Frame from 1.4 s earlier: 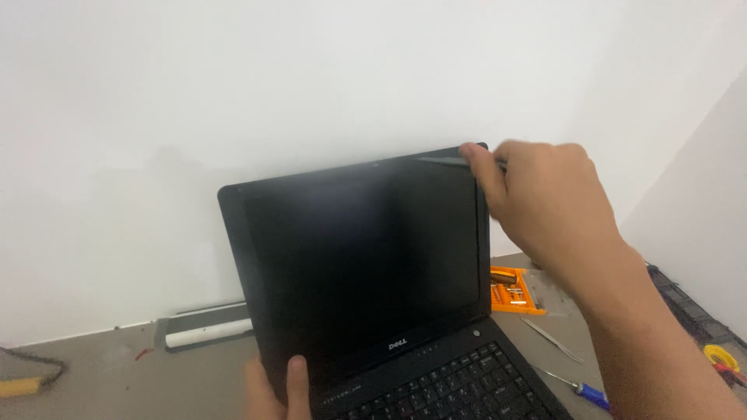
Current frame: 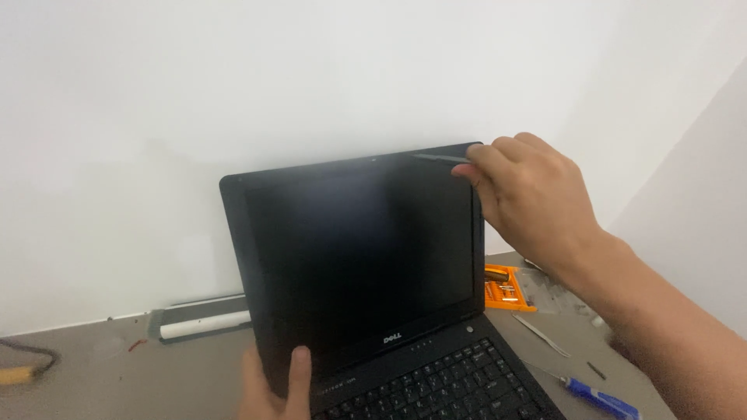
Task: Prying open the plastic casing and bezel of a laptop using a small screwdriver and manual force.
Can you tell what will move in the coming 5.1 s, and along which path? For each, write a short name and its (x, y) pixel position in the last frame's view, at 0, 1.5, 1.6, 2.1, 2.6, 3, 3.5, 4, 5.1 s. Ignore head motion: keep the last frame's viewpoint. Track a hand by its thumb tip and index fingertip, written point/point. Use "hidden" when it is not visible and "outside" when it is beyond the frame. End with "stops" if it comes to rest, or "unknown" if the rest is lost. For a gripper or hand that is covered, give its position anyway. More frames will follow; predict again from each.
small grey precision screwdriver: (467, 160) (473, 160) (476, 161) (477, 163) (476, 162) (496, 163) (474, 154) (475, 142) hidden
left hand: (294, 338)/(270, 349) (288, 345)/(266, 359) (289, 345)/(266, 359) (291, 346)/(268, 358) (291, 345)/(269, 360) (292, 350)/(272, 363) (288, 341)/(267, 357) (284, 346)/(264, 364) (280, 344)/(261, 365)
right hand: (480, 166)/(508, 194) (483, 171)/(509, 189) (480, 164)/(507, 183) (488, 179)/(512, 191) (482, 178)/(506, 187) (505, 192)/(528, 196) (485, 165)/(507, 163) (478, 172)/(499, 167) (408, 166)/(427, 149)

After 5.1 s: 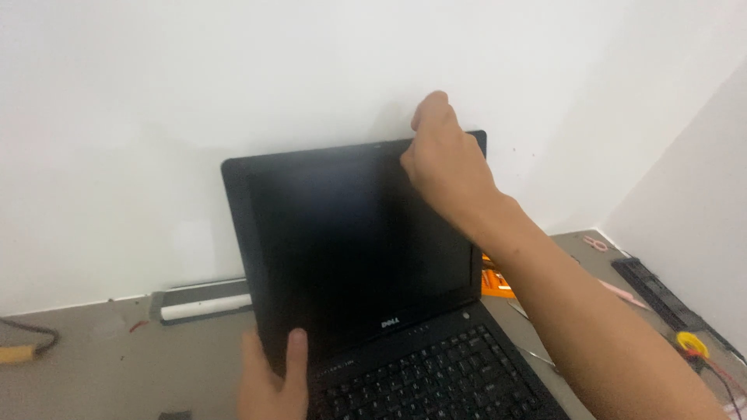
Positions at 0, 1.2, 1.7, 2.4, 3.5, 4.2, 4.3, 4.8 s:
small grey precision screwdriver: hidden (604, 287) (588, 331) (412, 201) (381, 141) (375, 138) (388, 131) (385, 123)
left hand: (278, 317)/(260, 336) (298, 328)/(278, 337) (298, 333)/(271, 327) (296, 325)/(290, 323) (293, 320)/(296, 315) (291, 323)/(287, 309) (292, 323)/(286, 313) (292, 322)/(284, 315)
right hand: (409, 144)/(428, 127) (584, 291)/(586, 289) (608, 290)/(577, 313) (441, 205)/(421, 215) (387, 129)/(433, 172) (375, 127)/(390, 83) (379, 141)/(398, 102) (386, 137)/(392, 80)

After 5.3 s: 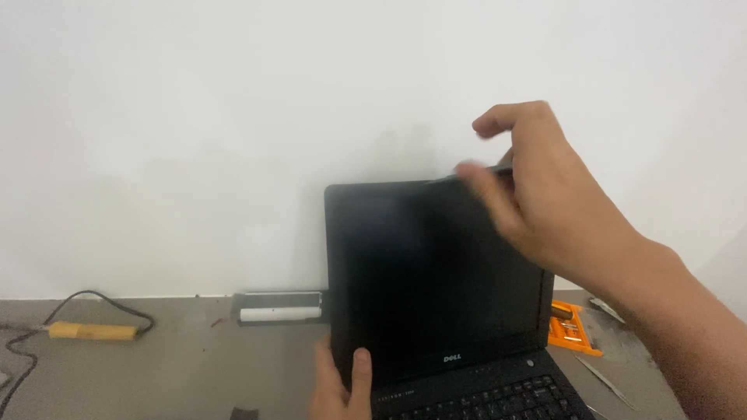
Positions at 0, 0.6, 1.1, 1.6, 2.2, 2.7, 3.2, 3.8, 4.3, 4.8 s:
small grey precision screwdriver: (486, 171) (487, 173) (487, 175) (733, 312) outside outside (745, 391) (567, 274) (423, 205) (412, 210)
left hand: (364, 347)/(347, 333) (358, 346)/(347, 336) (361, 347)/(347, 338) (368, 343)/(342, 342) (346, 355)/(330, 366) (354, 360)/(335, 368) (355, 358)/(335, 368) (351, 306)/(335, 275) (340, 214)/(346, 186) (344, 211)/(361, 192)
right hand: (491, 183)/(485, 131) (462, 183)/(481, 126) (499, 187)/(488, 167) outside outside outside outside (587, 276)/(565, 272) (442, 206)/(435, 221) (429, 214)/(425, 224)

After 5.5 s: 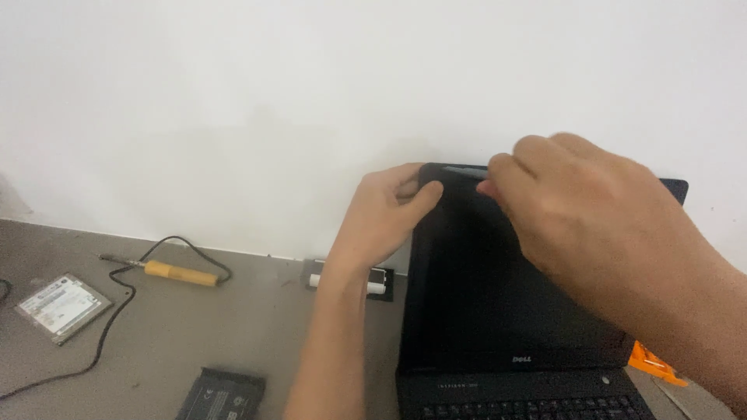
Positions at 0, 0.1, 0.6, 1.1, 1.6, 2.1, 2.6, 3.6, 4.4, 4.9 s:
small grey precision screwdriver: (481, 173) (485, 172) (478, 168) (505, 177) (517, 164) (505, 171) (503, 166) (509, 168) (504, 168) (503, 171)
left hand: (434, 185)/(430, 204) (436, 183)/(413, 207) (431, 185)/(424, 207) (434, 186)/(419, 209) (433, 186)/(406, 207) (433, 185)/(423, 210) (433, 177)/(429, 148) (438, 182)/(432, 153) stops
right hand: (486, 193)/(522, 198) (497, 185)/(532, 202) (492, 189)/(524, 183) (476, 212)/(504, 131) (542, 176)/(522, 96) (485, 220)/(485, 130) (532, 181)/(506, 148) (521, 177)/(509, 153) (517, 179)/(503, 155) (529, 189)/(479, 153)

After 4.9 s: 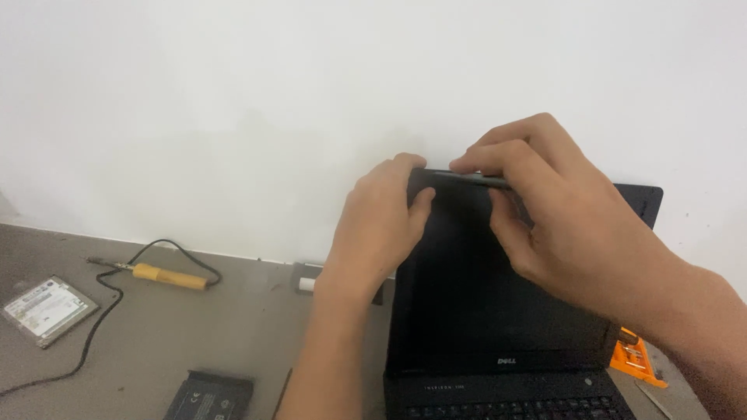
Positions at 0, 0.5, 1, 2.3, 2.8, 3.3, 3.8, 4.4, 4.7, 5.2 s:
small grey precision screwdriver: (483, 180) (497, 185) (710, 256) outside outside outside outside (420, 418) (427, 416) (426, 398)
left hand: (427, 191)/(421, 165) (428, 191)/(420, 162) (562, 228)/(552, 231) (746, 396)/(740, 398) outside outside outside outside outside outside
right hand: (508, 196)/(460, 163) (521, 205)/(479, 180) (722, 272)/(725, 235) outside outside outside outside outside outside outside

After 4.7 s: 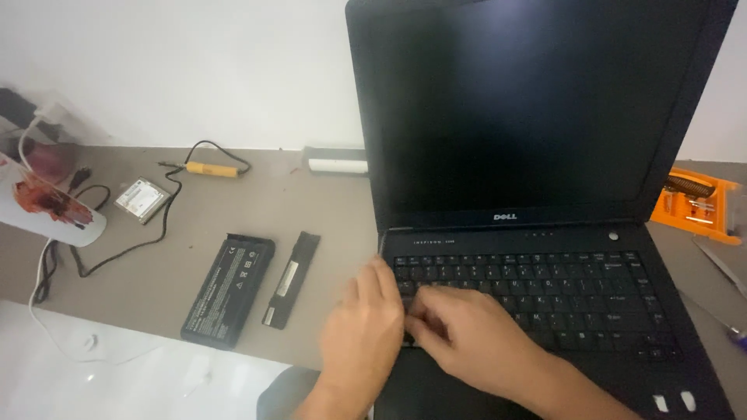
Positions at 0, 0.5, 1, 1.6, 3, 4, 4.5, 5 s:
left hand: (377, 288)/(373, 259) (388, 286)/(385, 257) (373, 284)/(384, 266) (375, 285)/(383, 261) (393, 261)/(368, 232) (376, 274)/(372, 248) (380, 274)/(371, 249) (389, 275)/(365, 251)

